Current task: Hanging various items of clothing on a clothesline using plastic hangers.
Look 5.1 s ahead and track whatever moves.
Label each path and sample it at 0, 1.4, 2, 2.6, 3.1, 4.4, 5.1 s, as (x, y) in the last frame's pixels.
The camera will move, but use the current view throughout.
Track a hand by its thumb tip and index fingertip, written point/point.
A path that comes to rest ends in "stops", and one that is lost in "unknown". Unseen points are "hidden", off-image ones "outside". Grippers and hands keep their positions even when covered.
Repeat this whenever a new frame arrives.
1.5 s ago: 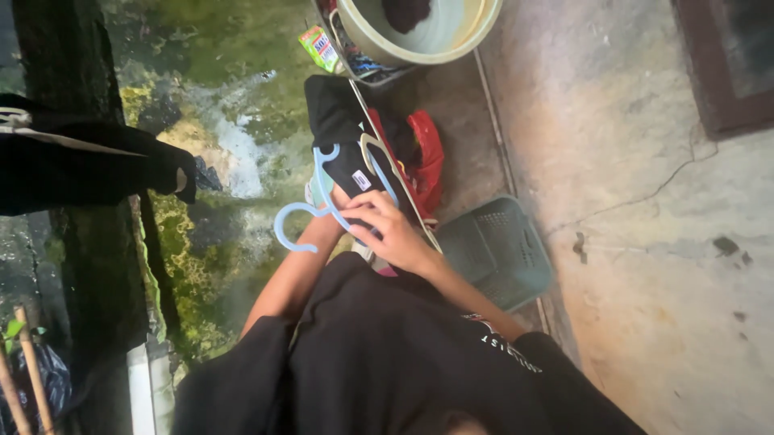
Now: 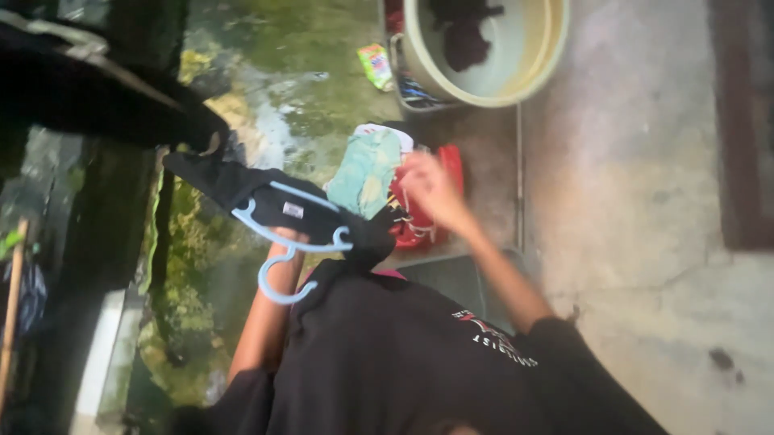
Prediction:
black printed shirt on blue hanger: (288, 215) outside outside outside outside hidden hidden
left hand: (286, 185)/(295, 194) outside outside outside outside (182, 336)/(202, 318) (344, 180)/(346, 185)
right hand: (406, 183)/(410, 161) outside outside outside outside (344, 235)/(342, 226) (411, 216)/(414, 213)

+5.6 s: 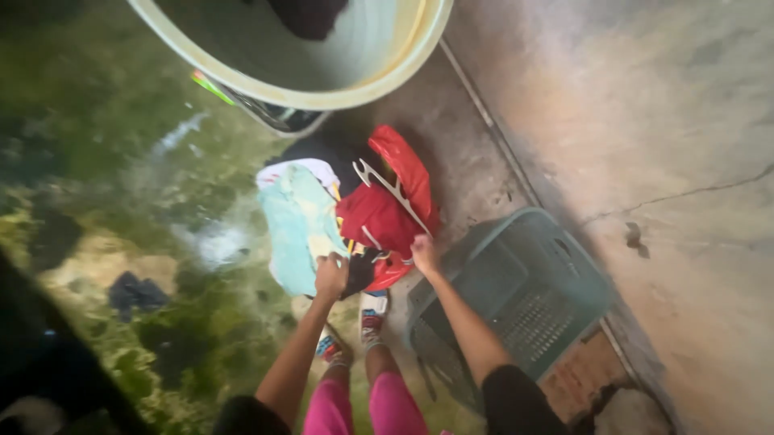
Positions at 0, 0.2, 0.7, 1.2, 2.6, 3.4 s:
red underwear on white hanger: (377, 217) (381, 215) (390, 212) (405, 238) outside hidden
left hand: (346, 257)/(339, 258) (370, 235)/(350, 217) (396, 202)/(378, 197) (398, 232)/(396, 230) outside outside
right hand: (412, 242)/(415, 237) (414, 221)/(421, 214) (407, 210)/(409, 201) (448, 215)/(438, 213) unknown

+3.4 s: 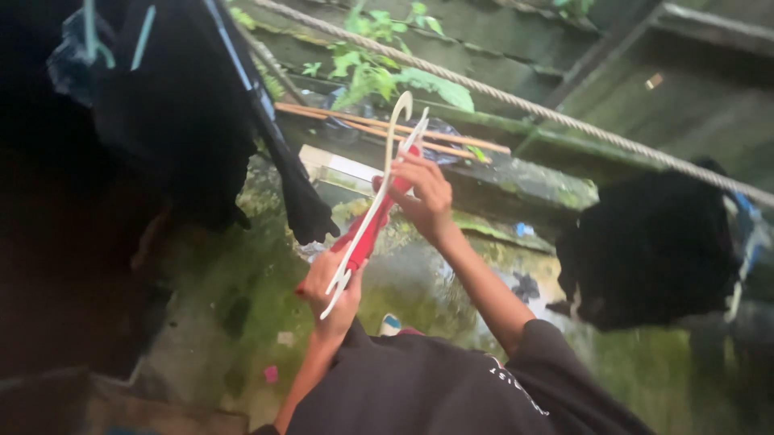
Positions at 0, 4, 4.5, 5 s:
red underwear on white hanger: (375, 217) outside outside outside
right hand: (383, 181)/(395, 170) outside outside outside

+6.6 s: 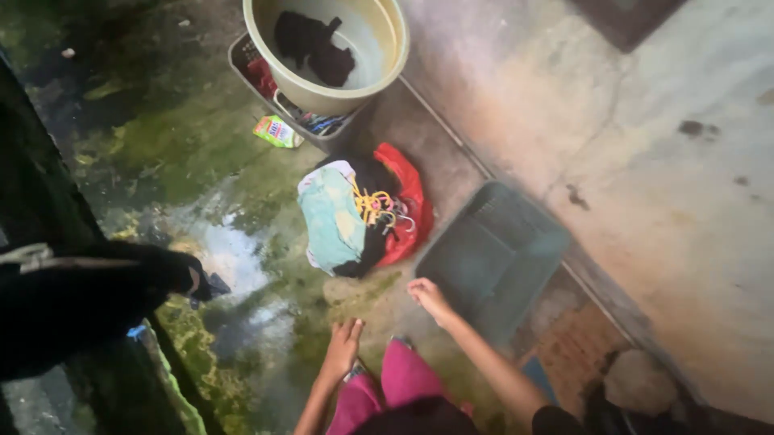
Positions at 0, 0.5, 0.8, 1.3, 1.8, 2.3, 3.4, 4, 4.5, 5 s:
mint green shirt on yellow hanger: (331, 220) (331, 220) (336, 215) (327, 207) (340, 222) (275, 364) outside outside outside outside
bunch of dark garments on hangers: (85, 296) (85, 296) (85, 296) (85, 296) (85, 296) (85, 296) (85, 296) (85, 296) (85, 296) (3, 325)
left hand: (359, 326)/(361, 323) (356, 290)/(354, 286) (366, 269)/(368, 274) (352, 255)/(353, 260) (283, 228)/(241, 222) outside outside outside outside outside
right hand: (411, 290)/(409, 287) (375, 271)/(376, 268) (367, 237)/(369, 231) (351, 214)/(351, 215) (358, 193)/(358, 189) (173, 351)/(176, 334) outside outside outside outside

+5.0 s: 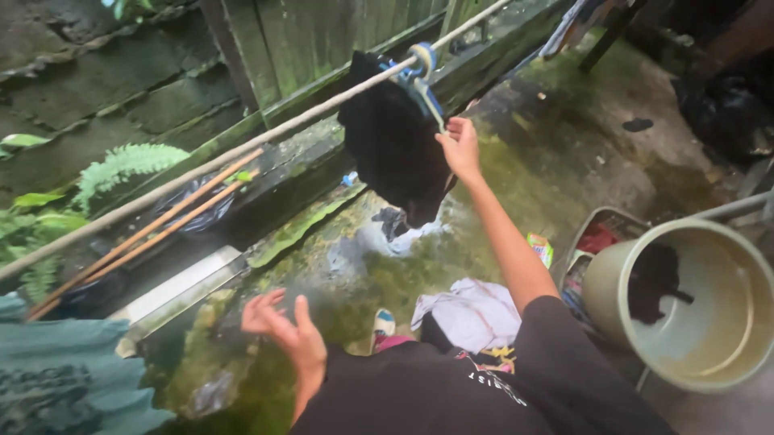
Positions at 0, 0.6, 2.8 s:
left hand: (300, 297)/(278, 289) (384, 210)/(385, 207) outside
right hand: (437, 133)/(451, 117) (416, 91)/(408, 95) unknown

